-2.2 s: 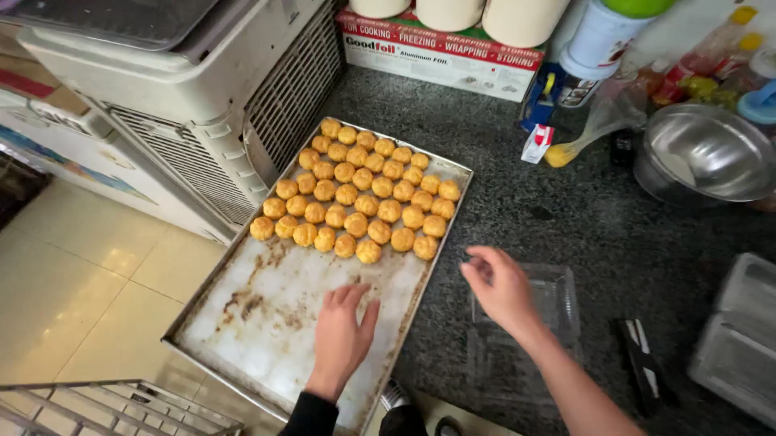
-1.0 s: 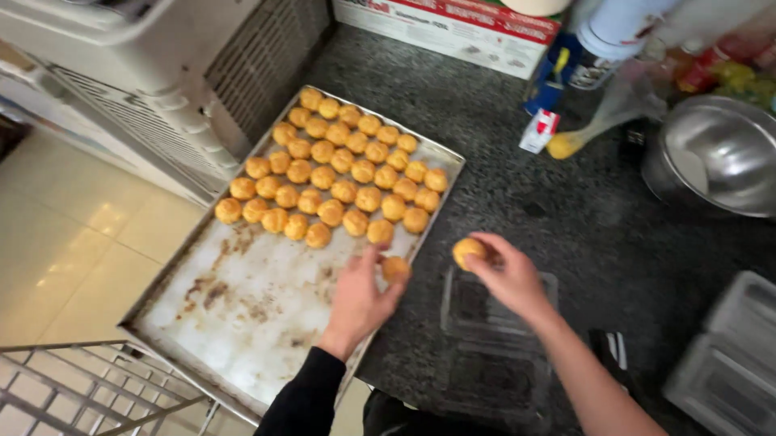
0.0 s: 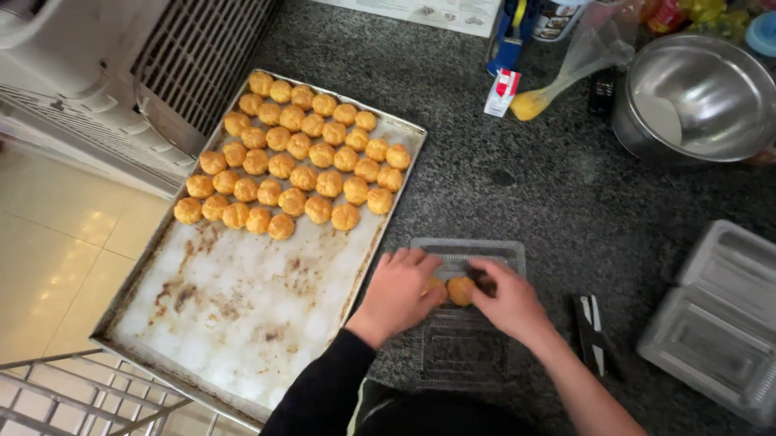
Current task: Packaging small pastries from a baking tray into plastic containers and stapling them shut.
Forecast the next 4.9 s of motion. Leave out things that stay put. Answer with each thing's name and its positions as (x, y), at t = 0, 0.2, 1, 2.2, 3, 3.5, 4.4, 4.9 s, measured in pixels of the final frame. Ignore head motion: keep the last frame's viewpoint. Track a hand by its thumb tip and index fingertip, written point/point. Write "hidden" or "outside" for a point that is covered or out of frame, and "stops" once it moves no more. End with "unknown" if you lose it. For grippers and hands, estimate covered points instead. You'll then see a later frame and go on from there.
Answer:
round golden pastry: (318, 210) (318, 210) (321, 206) (444, 255) (432, 261) stops
round golden pastry: (344, 217) (344, 217) (345, 224) (500, 287) stops
round golden pastry: (281, 226) (281, 226) (281, 226) (281, 226) (281, 226) (281, 226) (425, 227) (463, 261)
left hand: (442, 291)/(439, 267) (375, 260)/(370, 242) (321, 217)/(314, 199) (444, 270)/(438, 237) (377, 266)/(367, 259) (232, 285)/(226, 276) (271, 278)/(274, 272) (334, 280)/(338, 273)
right hand: (471, 290)/(470, 262) (447, 248)/(452, 230) (342, 236)/(348, 219) (495, 296)/(502, 270) (473, 274)/(478, 250) (273, 233)/(281, 205) (417, 232)/(427, 215) (455, 261)/(474, 256)

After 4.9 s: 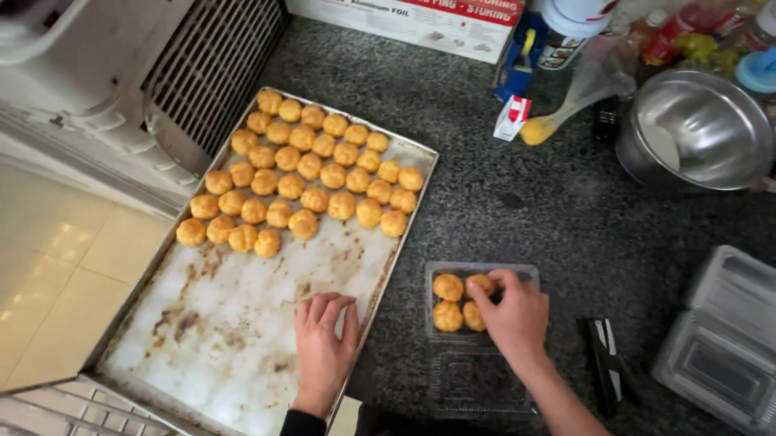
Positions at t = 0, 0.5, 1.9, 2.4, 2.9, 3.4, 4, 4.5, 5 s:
small golden pastry: (377, 142) (377, 142) (394, 124) (393, 269) (423, 306) (402, 322) (435, 321) (515, 313) (547, 288)
round golden pastry: (267, 243) (267, 243) (276, 264) (331, 284) (309, 321) (331, 333) (406, 323) (492, 313) (524, 285)
left hand: (352, 309)/(356, 302) (343, 292)/(346, 286) (279, 279)/(276, 253) (346, 302)/(331, 266) (322, 317)/(305, 311) (314, 353)/(332, 311) (415, 344)/(410, 298) (488, 333)/(491, 293) (514, 309)/(516, 249)
right hand: (472, 286)/(490, 281) (474, 218)/(475, 214) (398, 139)/(394, 116) (402, 284)/(398, 251) (431, 308)/(423, 283) (412, 321)/(404, 294) (437, 332)/(430, 298) (501, 325)/(495, 294) (530, 307)/(532, 270)

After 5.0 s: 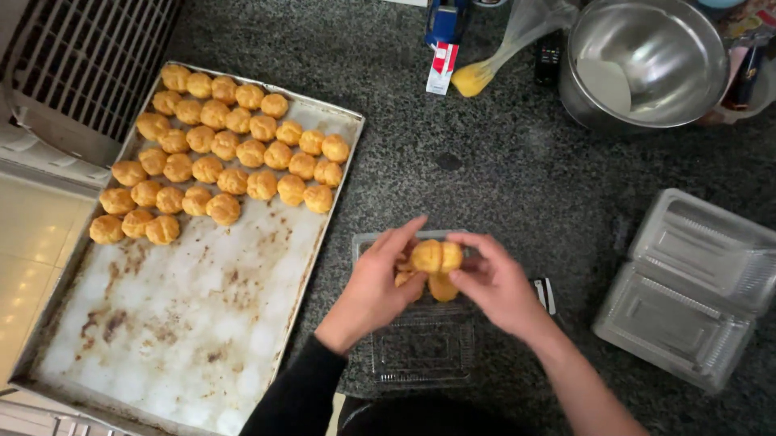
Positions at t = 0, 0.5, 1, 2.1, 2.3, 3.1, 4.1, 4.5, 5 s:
clear plastic clamshell container: (416, 305) (416, 305) (417, 306) (361, 360) (357, 367) (410, 382) (408, 382) (409, 380) (404, 346)
black stapler: (544, 297) (544, 297) hidden (505, 373) (499, 401) outside (435, 431) (434, 428) outside
small golden pastry: (451, 256) (458, 246) outside stops
round golden pastry: (427, 256) (437, 249) outside stops
left hand: (425, 280)/(424, 216) (432, 273)/(438, 234) (407, 289)/(413, 266) (285, 364)/(290, 337) (348, 349)/(328, 311) (416, 405)/(424, 361) (417, 410)/(427, 370) (417, 411)/(426, 370) (397, 372)/(375, 326)
right hand: (450, 275)/(453, 235) (460, 270)/(459, 245) (480, 278)/(483, 251) (527, 352)/(484, 345) (537, 394)/(490, 369) (463, 434)/outside (443, 435)/outside (440, 431)/outside outside

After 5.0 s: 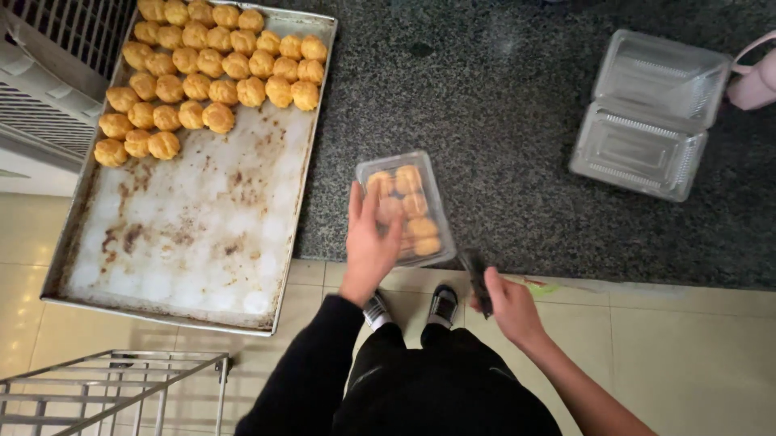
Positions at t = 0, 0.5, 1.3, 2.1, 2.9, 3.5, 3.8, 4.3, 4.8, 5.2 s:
clear plastic clamshell container: (405, 208) (416, 207) (415, 205) (415, 206) (397, 222) (382, 236) stops
black stapler: (477, 281) (475, 286) (458, 277) (475, 296) (519, 272) (496, 289) (476, 286) (458, 276) (455, 275) (470, 279)
left hand: (402, 216)/(375, 182) (422, 262)/(422, 264) (434, 263)/(435, 271) (421, 269)/(418, 276) (387, 181)/(381, 172) (446, 217)/(439, 220) (450, 238)/(442, 241) (452, 247)/(444, 250) (452, 248)/(444, 252) (454, 241)/(452, 234)
right hand: (486, 269)/(475, 305) (478, 277)/(475, 311) (466, 271)/(472, 305) (480, 284)/(476, 311) (510, 267)/(501, 265) (509, 271)/(495, 309) (485, 277)/(486, 311) (474, 266)/(477, 304) (469, 267)/(480, 303) (475, 284)/(473, 290)

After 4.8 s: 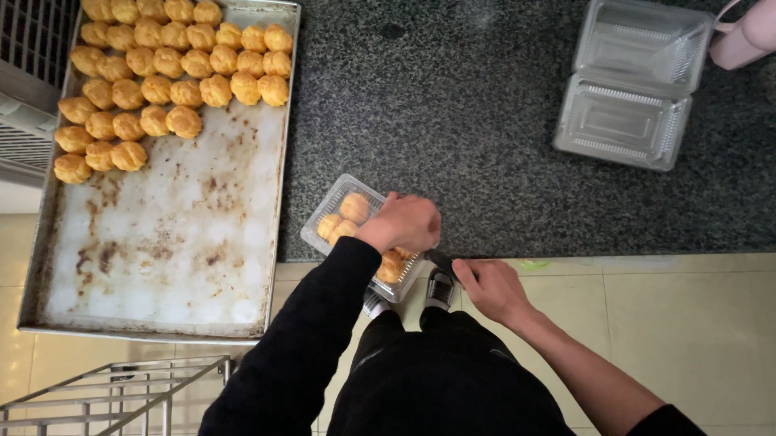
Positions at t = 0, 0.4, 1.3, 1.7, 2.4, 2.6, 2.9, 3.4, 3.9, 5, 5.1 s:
clear plastic clamshell container: (367, 237) (367, 234) (364, 236) (343, 257) outside outside outside hidden hidden hidden hidden
black stapler: (443, 264) (458, 267) (480, 201) stops
left hand: (437, 237)/(430, 241) (438, 231)/(436, 223) (356, 277)/(355, 272) (335, 271)/(325, 286) outside outside outside unknown
right hand: (456, 255)/(470, 290) (462, 272)/(462, 278) (420, 215)/(422, 207) (404, 255)/(408, 239) outside/(206, 405) outside outside unknown

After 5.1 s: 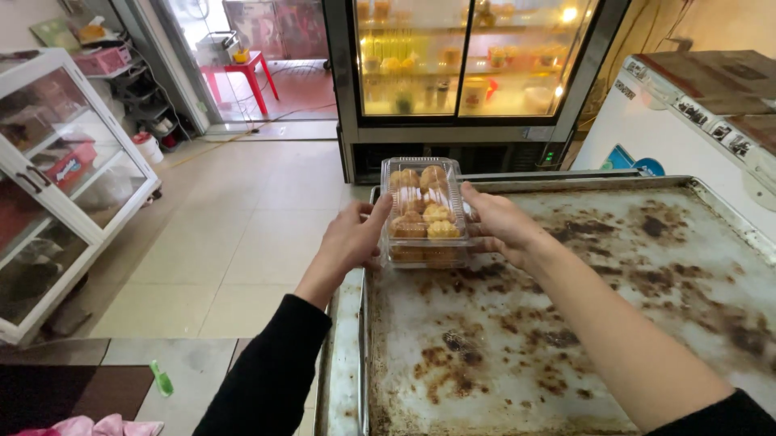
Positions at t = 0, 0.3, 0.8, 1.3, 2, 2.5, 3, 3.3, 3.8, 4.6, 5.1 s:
clear plastic clamshell container: (423, 206) (428, 207) (491, 241) hidden hidden hidden hidden hidden hidden hidden hidden
left hand: (400, 196)/(375, 216) (412, 204)/(393, 223) (513, 383)/(502, 330) outside unknown
right hand: (462, 182)/(460, 203) (462, 186)/(469, 200) (649, 259)/(598, 258) outside unknown

